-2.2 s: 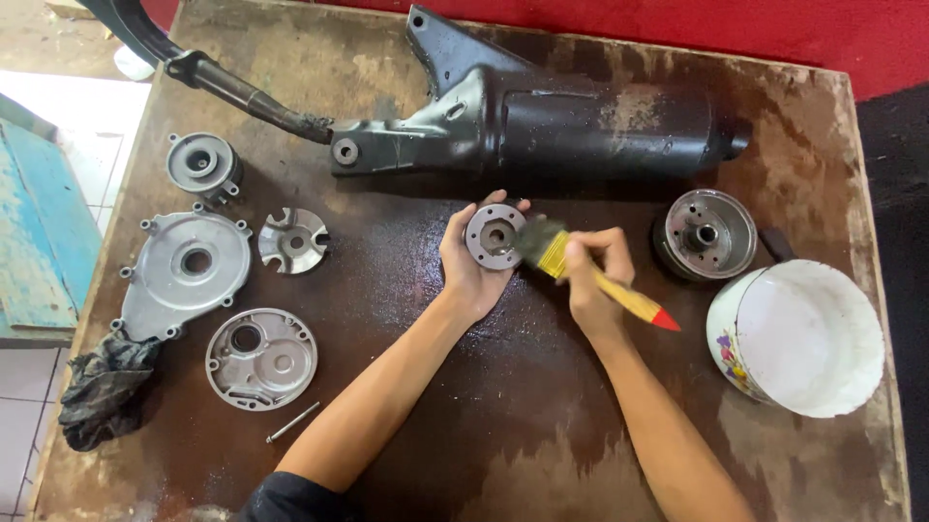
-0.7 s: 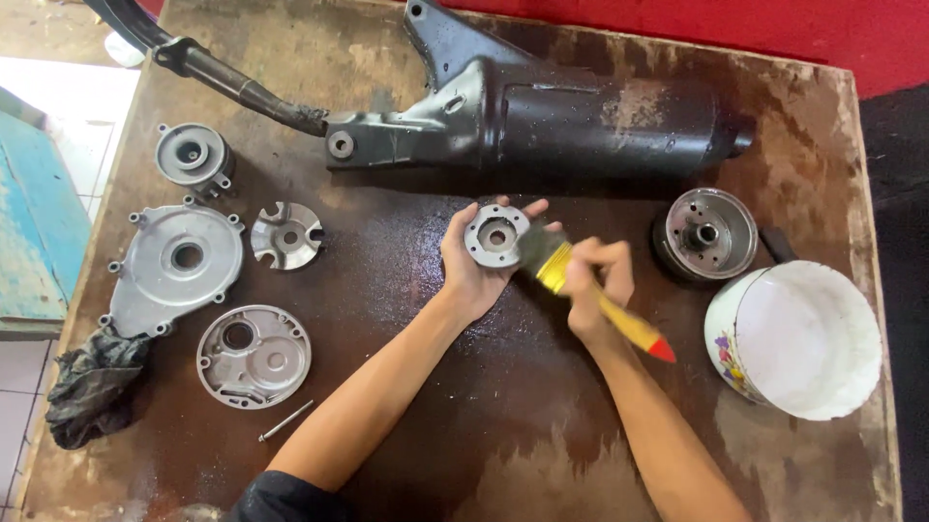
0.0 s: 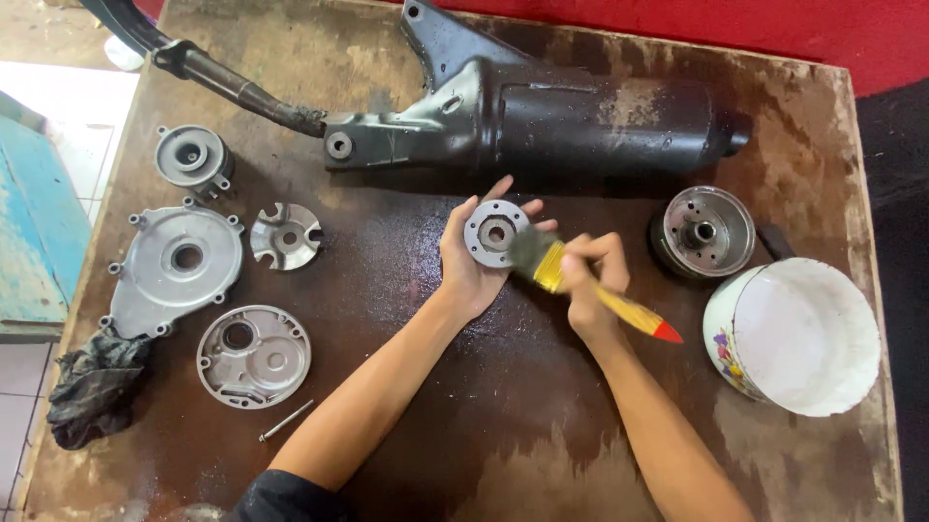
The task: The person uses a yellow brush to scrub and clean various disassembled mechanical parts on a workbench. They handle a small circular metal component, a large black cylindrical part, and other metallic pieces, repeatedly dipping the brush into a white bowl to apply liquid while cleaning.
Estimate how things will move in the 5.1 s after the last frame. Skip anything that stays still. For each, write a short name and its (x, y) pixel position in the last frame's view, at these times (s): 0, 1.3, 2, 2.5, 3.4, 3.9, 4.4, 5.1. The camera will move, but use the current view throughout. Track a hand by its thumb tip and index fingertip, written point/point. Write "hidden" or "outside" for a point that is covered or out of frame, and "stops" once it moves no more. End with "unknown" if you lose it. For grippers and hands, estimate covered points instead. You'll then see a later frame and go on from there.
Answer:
small round metal disc with bolt holes: (496, 235) (500, 231) (514, 229) (515, 233) (513, 237) (503, 233) stops
yellow brush with red tip: (591, 286) (588, 296) (592, 291) (588, 271) (571, 287) (578, 280) (586, 273) (570, 287)
left hand: (470, 196)/(512, 178) (442, 193)/(519, 213) (484, 197)/(515, 207) (492, 200)/(533, 206) (489, 210)/(534, 190) (478, 205)/(519, 185) stops
right hand: (577, 254)/(583, 252) (560, 272)/(567, 266) (572, 272)/(581, 267) (563, 249)/(569, 242) (537, 261)/(539, 252) (543, 259)/(546, 254) (555, 255)/(557, 260) (531, 268)/(537, 263)

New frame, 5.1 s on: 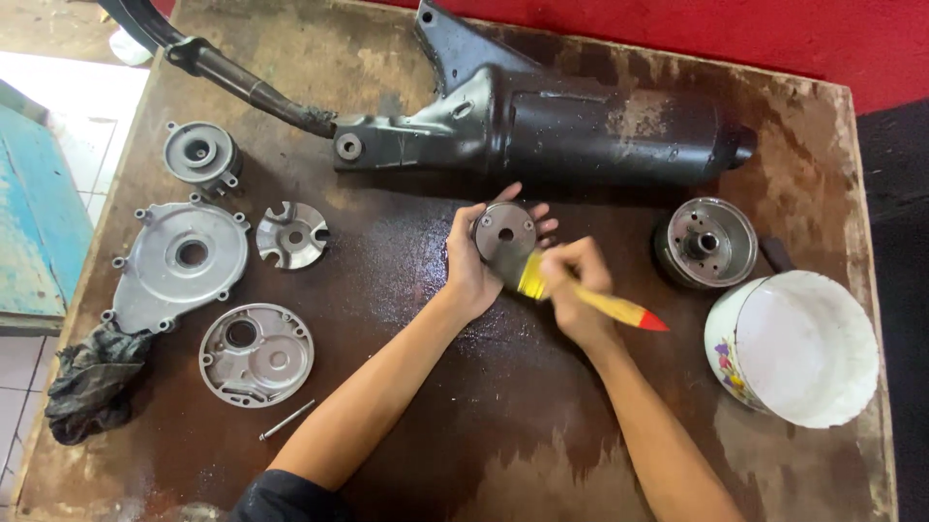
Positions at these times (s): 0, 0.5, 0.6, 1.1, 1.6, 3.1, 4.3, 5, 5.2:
yellow brush with red tip: (575, 291) (568, 291) (592, 271) (592, 267) (584, 268) (594, 272) (584, 272) (578, 281) (571, 291)
left hand: (480, 204)/(522, 184) (484, 204)/(525, 184) (486, 205)/(526, 183) (492, 205)/(530, 186) (497, 206)/(535, 190) (477, 201)/(516, 181) (485, 198)/(527, 183) (497, 202)/(544, 193) (490, 201)/(533, 189)
right hand: (536, 271)/(542, 267) (531, 274)/(538, 265) (568, 248)/(573, 243) (573, 243)/(577, 240) (562, 246)/(566, 238) (574, 248)/(578, 243) (555, 251)/(556, 250) (541, 260)/(545, 254) (547, 263)/(552, 255)

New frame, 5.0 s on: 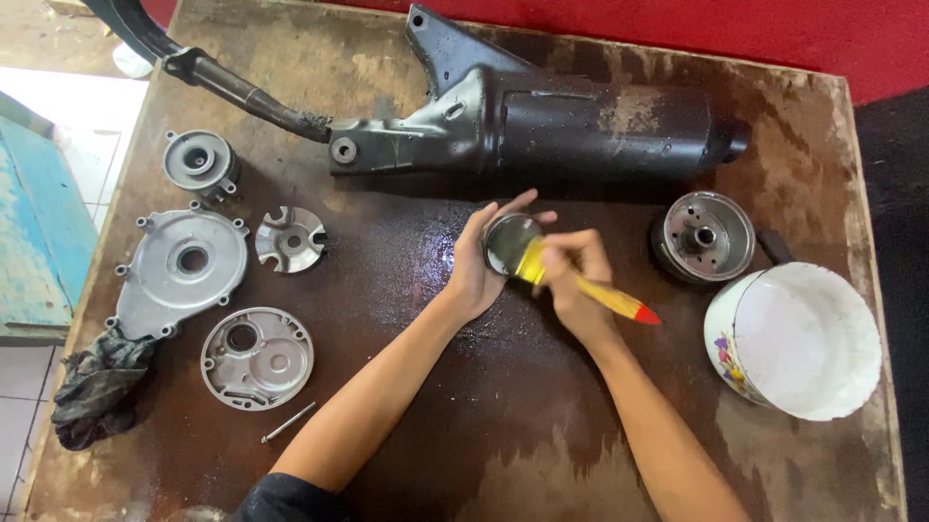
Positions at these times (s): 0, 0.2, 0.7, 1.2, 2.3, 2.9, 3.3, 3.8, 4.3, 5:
yellow brush with red tip: (573, 280) (566, 290) (568, 287) (569, 292) (585, 270) (582, 289) (589, 265) (577, 268) (580, 261) (590, 267)
left hand: (490, 203)/(537, 193) (484, 202)/(527, 189) (475, 197)/(518, 183) (473, 201)/(513, 185) (472, 199)/(512, 183) (471, 198)/(511, 182) (474, 197)/(514, 182) (477, 197)/(516, 183) (485, 201)/(522, 188) (472, 202)/(501, 184)
right hand: (537, 259)/(540, 253) (542, 262)/(547, 255) (542, 259)/(545, 255) (539, 267)/(543, 264) (560, 252)/(562, 251) (561, 257)/(564, 256) (569, 241)/(571, 238) (553, 249)/(556, 243) (557, 241)/(563, 231) (567, 247)/(569, 248)

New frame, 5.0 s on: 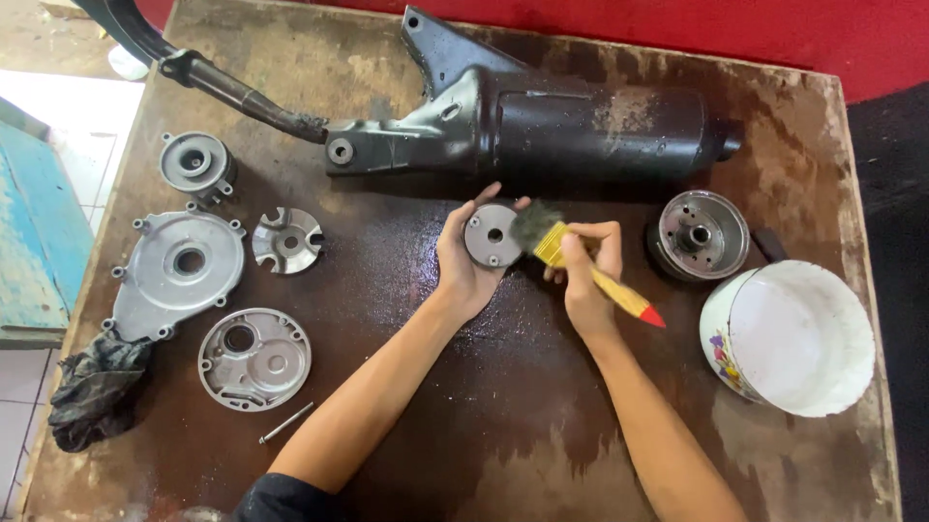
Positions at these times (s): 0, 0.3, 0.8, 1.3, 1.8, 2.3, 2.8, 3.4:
yellow brush with red tip: (586, 267) (580, 277) (575, 280) (584, 315) (584, 305) (590, 287) (594, 270) (577, 275)
left hand: (469, 203)/(498, 185) (463, 205)/(505, 186) (481, 209)/(509, 179) (473, 207)/(520, 208) (483, 199)/(507, 215) (474, 197)/(500, 204) (481, 209)/(490, 212) (486, 206)/(488, 206)
right hand: (564, 247)/(566, 248) (566, 246)/(568, 243) (561, 248)/(564, 244) (562, 279)/(571, 280) (559, 284)/(565, 280) (572, 261)/(580, 259) (580, 247)/(585, 243) (547, 247)/(555, 243)

